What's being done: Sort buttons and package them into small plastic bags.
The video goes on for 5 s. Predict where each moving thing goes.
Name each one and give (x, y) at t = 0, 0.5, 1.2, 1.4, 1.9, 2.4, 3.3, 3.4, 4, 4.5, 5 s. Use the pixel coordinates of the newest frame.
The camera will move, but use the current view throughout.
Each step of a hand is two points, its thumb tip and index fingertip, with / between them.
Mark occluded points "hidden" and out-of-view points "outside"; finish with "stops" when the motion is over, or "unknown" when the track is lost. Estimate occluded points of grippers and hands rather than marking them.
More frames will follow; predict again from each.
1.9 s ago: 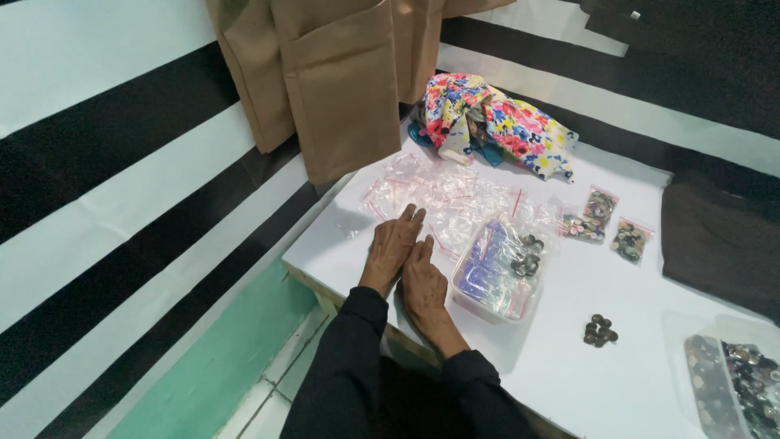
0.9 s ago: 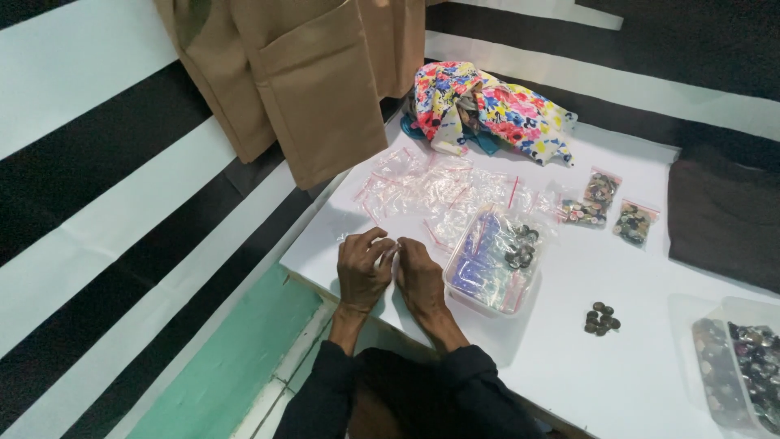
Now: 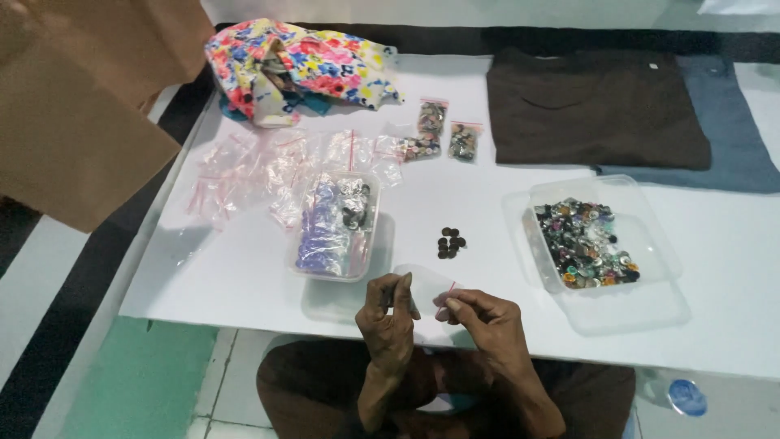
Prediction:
small clear zip bag: (427, 290) (457, 276) (453, 273) (453, 271) (458, 264) (472, 256) (444, 231) (422, 231) (424, 230) (426, 228) (433, 226)
dark round button: (462, 241) (462, 241) (462, 241) (462, 241) (462, 241) (462, 241) (462, 241) (462, 241) (456, 227) (465, 214) (435, 206)
left hand: (409, 280)/(405, 286) (467, 293)/(456, 280) (452, 285)/(453, 274) (446, 276)/(446, 270) (447, 277)/(449, 269) (449, 280)/(467, 271) (430, 234)/(439, 228) (409, 230)/(417, 224) (413, 234)/(419, 220) (415, 231)/(420, 223) (428, 231)/(427, 221)
right hand: (450, 301)/(439, 299) (466, 296)/(461, 291) (460, 284)/(450, 283) (464, 281)/(456, 278) (469, 290)/(458, 281) (487, 270)/(470, 269) (467, 236)/(454, 228) (465, 225)/(453, 206) (465, 226)/(454, 222) (470, 211)/(463, 206) (441, 217)/(430, 208)

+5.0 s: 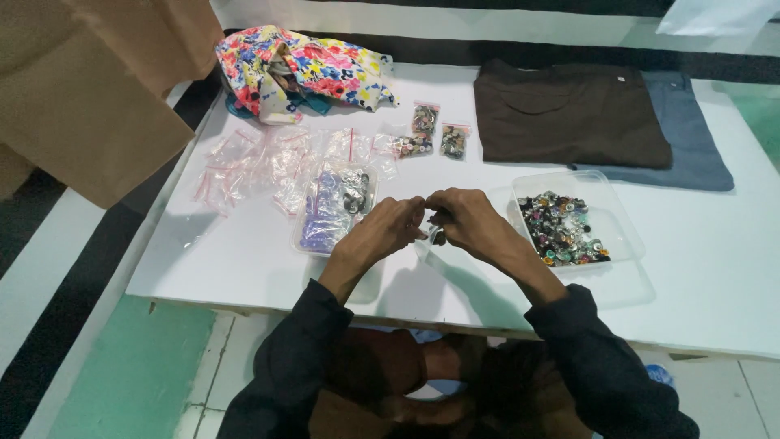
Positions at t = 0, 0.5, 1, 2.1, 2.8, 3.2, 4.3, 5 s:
dark round button: (444, 236) (444, 236) (448, 231) (434, 218) hidden hidden hidden hidden
left hand: (420, 233)/(419, 224) (409, 231)/(406, 223) (409, 229)/(408, 221) (423, 232)/(425, 220) (418, 226)/(424, 222) (403, 227)/(406, 224) (416, 231)/(415, 227) (400, 226)/(403, 221)
right hand: (433, 220)/(423, 211) (452, 236)/(442, 230) (456, 236)/(444, 230) (445, 218)/(436, 220) (444, 229)/(430, 221) (445, 232)/(433, 227) (436, 222)/(429, 209) (432, 247)/(430, 239)

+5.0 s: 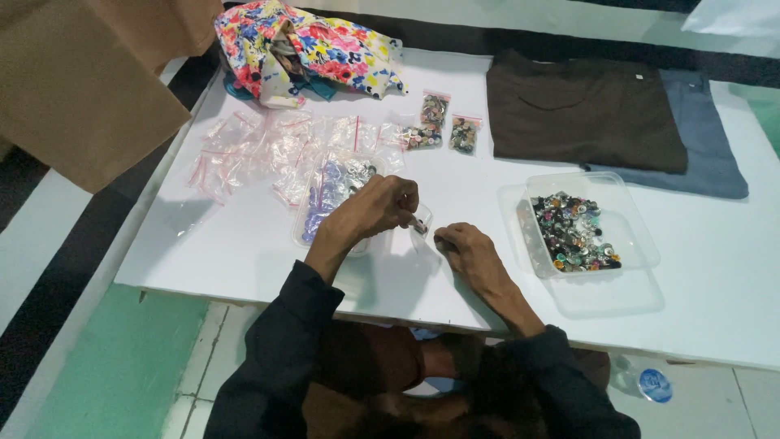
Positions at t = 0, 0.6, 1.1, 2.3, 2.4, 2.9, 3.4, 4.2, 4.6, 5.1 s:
small clear zip bag: (420, 223) (431, 226) (425, 230) (433, 230) (434, 234) (422, 216) (336, 210) (328, 219) (336, 216) (338, 217)
dark round button: (439, 239) (439, 210) hidden hidden hidden hidden hidden hidden hidden hidden
left hand: (409, 219)/(412, 214) (422, 221)/(427, 215) (424, 222)/(427, 219) (441, 226)/(439, 218) (441, 225)/(439, 219) (422, 203)/(415, 209) (324, 197)/(314, 193) (324, 202)/(313, 180) (337, 186)/(329, 166) (332, 197)/(329, 173)
right hand: (439, 241)/(437, 233) (440, 215)/(442, 198) (440, 216)/(440, 199) (460, 222)/(454, 212) (459, 221)/(453, 211) (438, 219)/(437, 198) (360, 191)/(361, 180) (347, 225)/(350, 186) (347, 211)/(355, 173) (345, 208)/(353, 175)

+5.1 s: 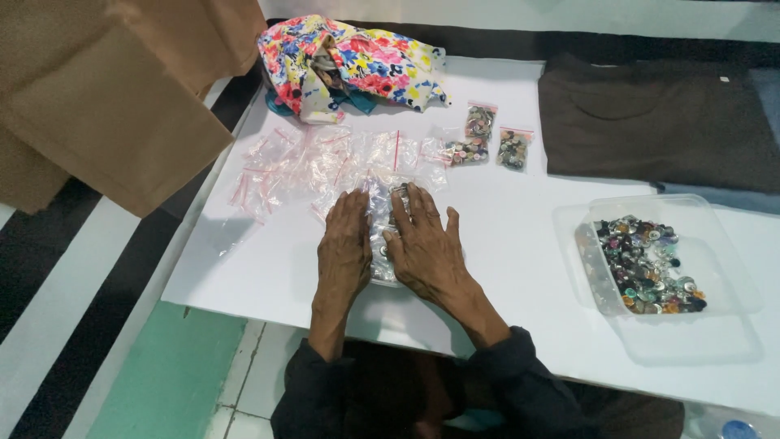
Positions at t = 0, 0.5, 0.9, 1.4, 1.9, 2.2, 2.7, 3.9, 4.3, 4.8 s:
small clear zip bag: (379, 248) (398, 245) (452, 247) stops
left hand: (371, 221)/(369, 196) (382, 212)/(374, 186) (442, 217)/(438, 203) (603, 252)/(617, 250) (625, 242)/(631, 242) (623, 249)/(637, 241) (661, 251)/(673, 234) (679, 247)/(698, 240) (681, 242)/(691, 230) (693, 238)/(696, 219)
right hand: (384, 234)/(393, 198) (389, 233)/(403, 190) (561, 236)/(553, 223) (655, 263)/(650, 257) (711, 262)/(682, 262) (684, 267)/(675, 260) (688, 243)/(671, 243) (688, 254)/(680, 239) (692, 260)/(689, 240) (666, 279)/(652, 276)

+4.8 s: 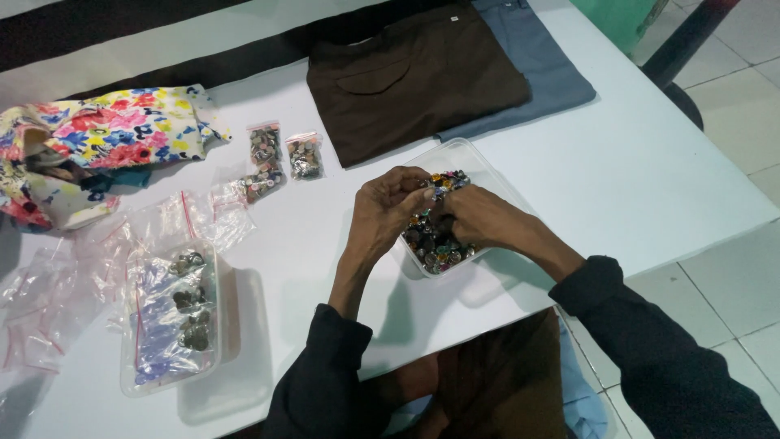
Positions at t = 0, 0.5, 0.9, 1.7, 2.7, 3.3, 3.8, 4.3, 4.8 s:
dark round button: (430, 187) (424, 180) (423, 188) (344, 225) (326, 251) stops
dark round button: hidden hidden (444, 195) (357, 223) hidden (336, 246) stops
dark round button: hidden hidden hidden hidden hidden hidden (447, 185) (349, 258) (338, 259)
left hand: (434, 191)/(432, 173) (424, 185)/(424, 170) (420, 191)/(423, 180) (346, 227)/(340, 218) (339, 235)/(335, 223) (409, 208)/(417, 213) (415, 203)/(424, 206) (329, 259)/(328, 256) (330, 267)/(322, 260)
right hand: (454, 224)/(448, 224) (437, 235)/(432, 236) (448, 201)/(443, 198) (362, 224)/(356, 211) (416, 209)/(403, 207) (458, 196)/(452, 193) (450, 193)/(445, 178) (354, 258)/(345, 251) (343, 258)/(342, 241)

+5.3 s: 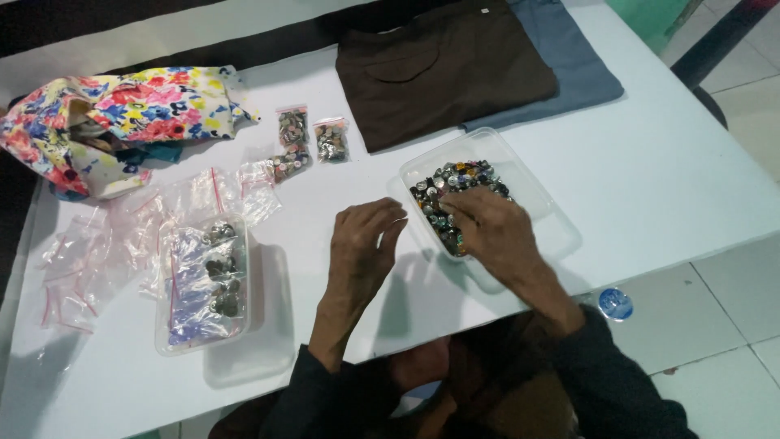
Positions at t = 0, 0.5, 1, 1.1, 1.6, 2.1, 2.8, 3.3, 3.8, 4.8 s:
dark round button: hidden hidden hidden hidden hidden hidden hidden (461, 173) (354, 283) (344, 273)
dark round button: hidden hidden hidden hidden hidden hidden hidden (470, 172) (368, 276) (356, 267)
left hand: (403, 221)/(405, 214) (432, 207)/(435, 207) (435, 196)/(446, 183) (434, 197)/(444, 181) (435, 202)/(445, 175) (446, 195)/(452, 178) (449, 190)/(455, 179) (458, 181)/(462, 173) (353, 285)/(348, 281) (346, 281)/(336, 270)
right hand: (449, 206)/(444, 199) (478, 199)/(483, 197) (475, 196)/(480, 197) (476, 198)/(478, 198) (472, 199)/(473, 192) (469, 180)/(466, 179) (476, 195)/(475, 184) (471, 175)/(468, 162) (373, 274)/(367, 270) (365, 269)/(368, 252)

